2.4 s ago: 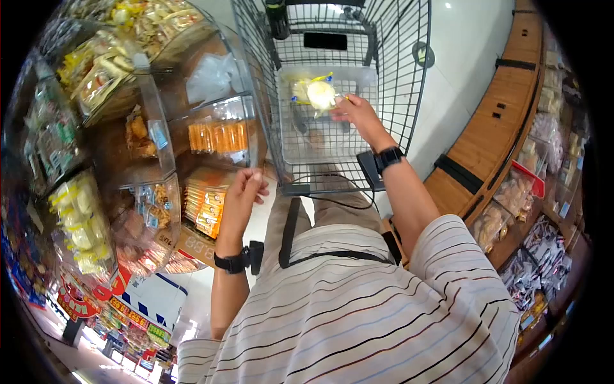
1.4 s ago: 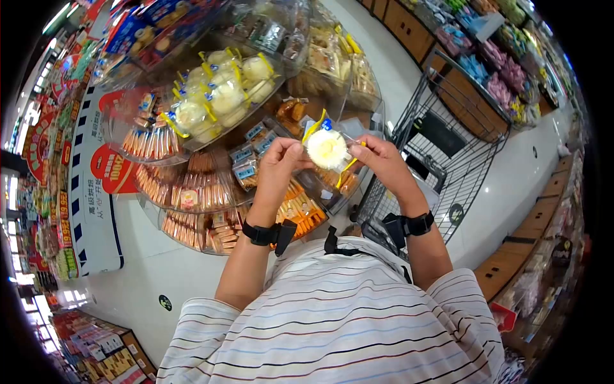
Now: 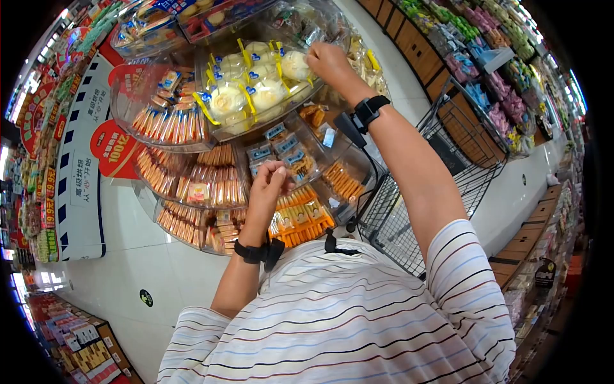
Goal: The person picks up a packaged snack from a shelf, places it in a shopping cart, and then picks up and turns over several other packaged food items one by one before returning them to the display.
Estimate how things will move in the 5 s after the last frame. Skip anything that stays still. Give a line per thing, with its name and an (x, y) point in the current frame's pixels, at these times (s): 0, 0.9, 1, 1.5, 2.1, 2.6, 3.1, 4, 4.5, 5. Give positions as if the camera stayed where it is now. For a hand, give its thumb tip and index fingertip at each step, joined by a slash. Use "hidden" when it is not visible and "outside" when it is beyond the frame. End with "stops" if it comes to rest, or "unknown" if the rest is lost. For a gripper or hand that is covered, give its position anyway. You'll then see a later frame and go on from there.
white bun in yellow-edged wrapper: hidden hidden hidden hidden hidden hidden hidden (396, 199) (392, 202) (422, 202)
left hand: (282, 169)/(284, 166) (285, 178)/(289, 177) (283, 179)/(287, 178) (285, 178)/(286, 176) (270, 94)/(264, 70) (272, 93)/(275, 71) (351, 170)/(349, 163) (379, 222)/(374, 221) (373, 225)/(367, 224) (383, 213)/(378, 211)
right hand: (306, 57)/(314, 58) (297, 66)/(297, 55) (300, 67)/(302, 54) (307, 63)/(311, 51) (335, 152)/(332, 149) (359, 171)/(356, 167) (416, 188)/(412, 186) (405, 201)/(404, 203) (400, 199)/(399, 199) (428, 205)/(425, 207)

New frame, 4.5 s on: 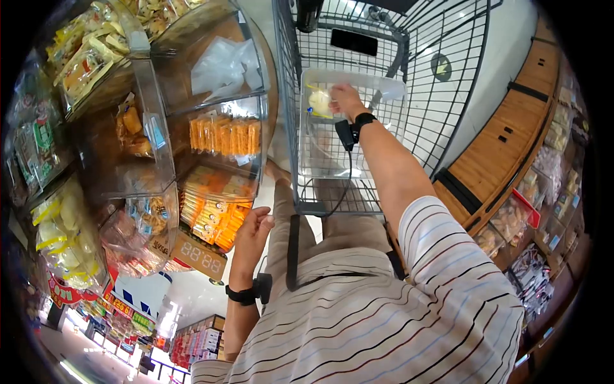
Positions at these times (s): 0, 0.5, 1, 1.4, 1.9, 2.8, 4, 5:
white bun in yellow-edged wrapper: (320, 101) (355, 104) (224, 335) (190, 352) (133, 340) (55, 303) (45, 253) (130, 344)
left hand: (270, 219)/(268, 211) (250, 241)/(248, 227) (215, 346)/(188, 331) (175, 351)/(172, 344) (125, 339)/(124, 332) (58, 309)/(59, 303) (47, 264)/(47, 256) (112, 348)/(104, 348)
right hand: (329, 89)/(331, 88) (370, 105)/(368, 108) (224, 330)/(230, 321) (170, 355)/(174, 349) (137, 353)/(133, 334) (113, 336)/(107, 315) (167, 303)/(170, 286) (125, 348)/(114, 326)

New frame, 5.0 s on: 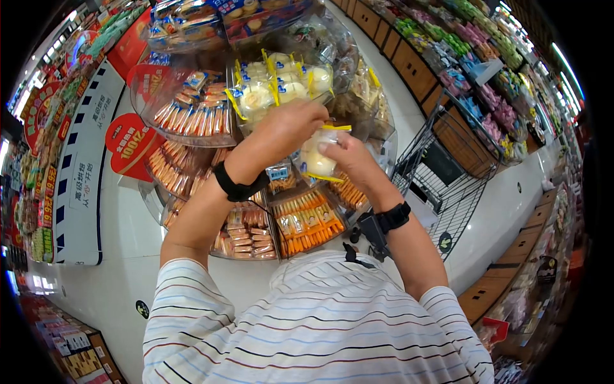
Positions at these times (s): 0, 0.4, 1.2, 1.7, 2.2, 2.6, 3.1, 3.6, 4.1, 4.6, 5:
white bun in yellow-edged wrapper: (320, 154) (324, 111) (265, 59) (264, 61) (262, 61) (262, 61) (266, 62) (269, 61) (275, 63) (270, 63) (270, 63)
left hand: (319, 126)/(323, 115) (308, 123)/(308, 115) (261, 52)/(257, 54) (259, 57)/(253, 57) (257, 64)/(242, 54) (260, 71)/(258, 60) (267, 60)/(254, 60) (264, 68)/(264, 50) (267, 71)/(270, 52) (325, 131)/(326, 112) (345, 201)/(344, 187)
right hand: (321, 145)/(316, 137) (338, 106)/(329, 97) (350, 137)/(336, 134) (363, 157)/(351, 154) (368, 164)/(358, 161) (369, 168)/(359, 166) (373, 174)/(363, 173) (373, 179)/(365, 179) (379, 200)/(376, 201) (387, 253)/(394, 248) (388, 253)/(393, 253)

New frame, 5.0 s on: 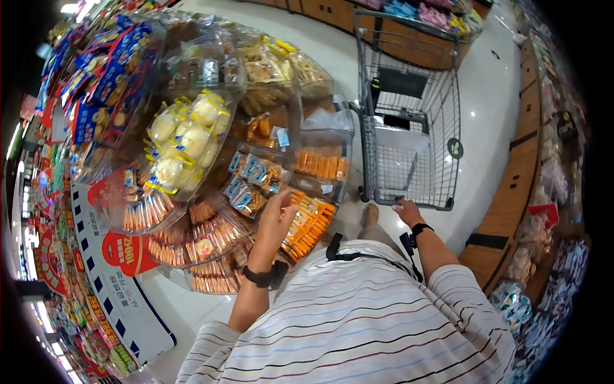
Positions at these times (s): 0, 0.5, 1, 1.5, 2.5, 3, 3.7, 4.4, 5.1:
gray wire shopping cart: (406, 115) (416, 108) (442, 89) (443, 76) (396, 30) (366, 16) (348, 2) (328, 3) outside
left hand: (296, 207)/(289, 192) (311, 204)/(305, 192) (378, 165)/(370, 152) (408, 171)/(403, 167) (394, 117)/(388, 118) (379, 97)/(375, 97) (358, 79)/(351, 81) (324, 74)/(318, 78) (191, 68)/(176, 62)
right hand: (392, 207)/(398, 203) (399, 194)/(405, 190) (422, 176)/(422, 165) (437, 178)/(437, 175) (423, 126)/(421, 123) (408, 100)/(405, 97) (398, 74)/(395, 73) (390, 66)/(388, 66) (347, 49)/(347, 51)

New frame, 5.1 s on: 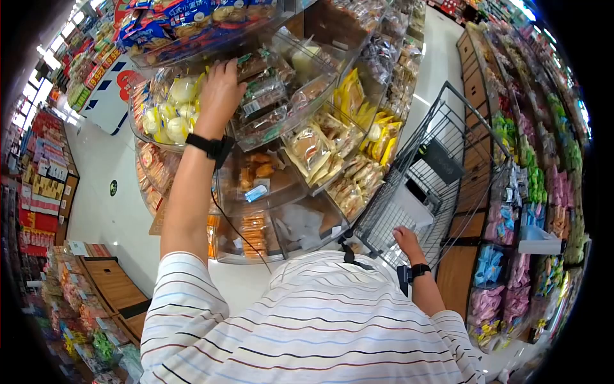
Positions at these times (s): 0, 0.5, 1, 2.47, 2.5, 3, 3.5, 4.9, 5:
brown cake in clear wrapper with green label: (249, 66) (250, 65) (262, 65) (327, 160) (327, 160) (330, 160) (327, 159) (352, 153) (352, 154)
left hand: (241, 80)/(234, 59) (237, 80)/(235, 55) (249, 85)/(243, 57) (308, 174)/(310, 163) (309, 175)/(312, 163) (315, 176)/(316, 165) (313, 175)/(312, 163) (335, 143)/(333, 134) (339, 151)/(336, 142)
right hand: (394, 232)/(394, 230) (371, 201)/(370, 196) (354, 164)/(347, 159) (353, 139)/(338, 138) (353, 139)/(338, 138) (356, 140)/(340, 140) (342, 150)/(332, 144) (364, 152)/(355, 143) (363, 151)/(355, 143)

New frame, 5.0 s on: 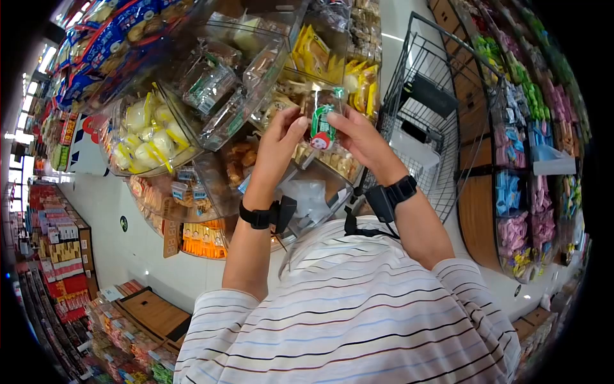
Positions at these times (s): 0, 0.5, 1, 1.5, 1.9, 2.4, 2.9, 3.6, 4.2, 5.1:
brown cake in clear wrapper with green label: (324, 117) (326, 116) (331, 115) (292, 119) (277, 127) (268, 131) (287, 129) (388, 165) (434, 175) (443, 189)
left hand: (304, 121)/(301, 110) (321, 132)/(307, 111) (329, 131)/(308, 108) (266, 120)/(297, 109) (250, 128)/(289, 114) (242, 135)/(280, 119) (253, 128)/(293, 116) (374, 171)/(382, 151) (437, 200)/(401, 161) (425, 228)/(413, 205)
right hand: (331, 112)/(322, 105) (337, 109)/(326, 104) (347, 106)/(334, 103) (336, 111)/(319, 107) (324, 115)/(311, 112) (314, 123)/(302, 121) (323, 125)/(313, 122) (422, 163)/(398, 154) (457, 166)/(430, 156) (468, 170)/(443, 169)

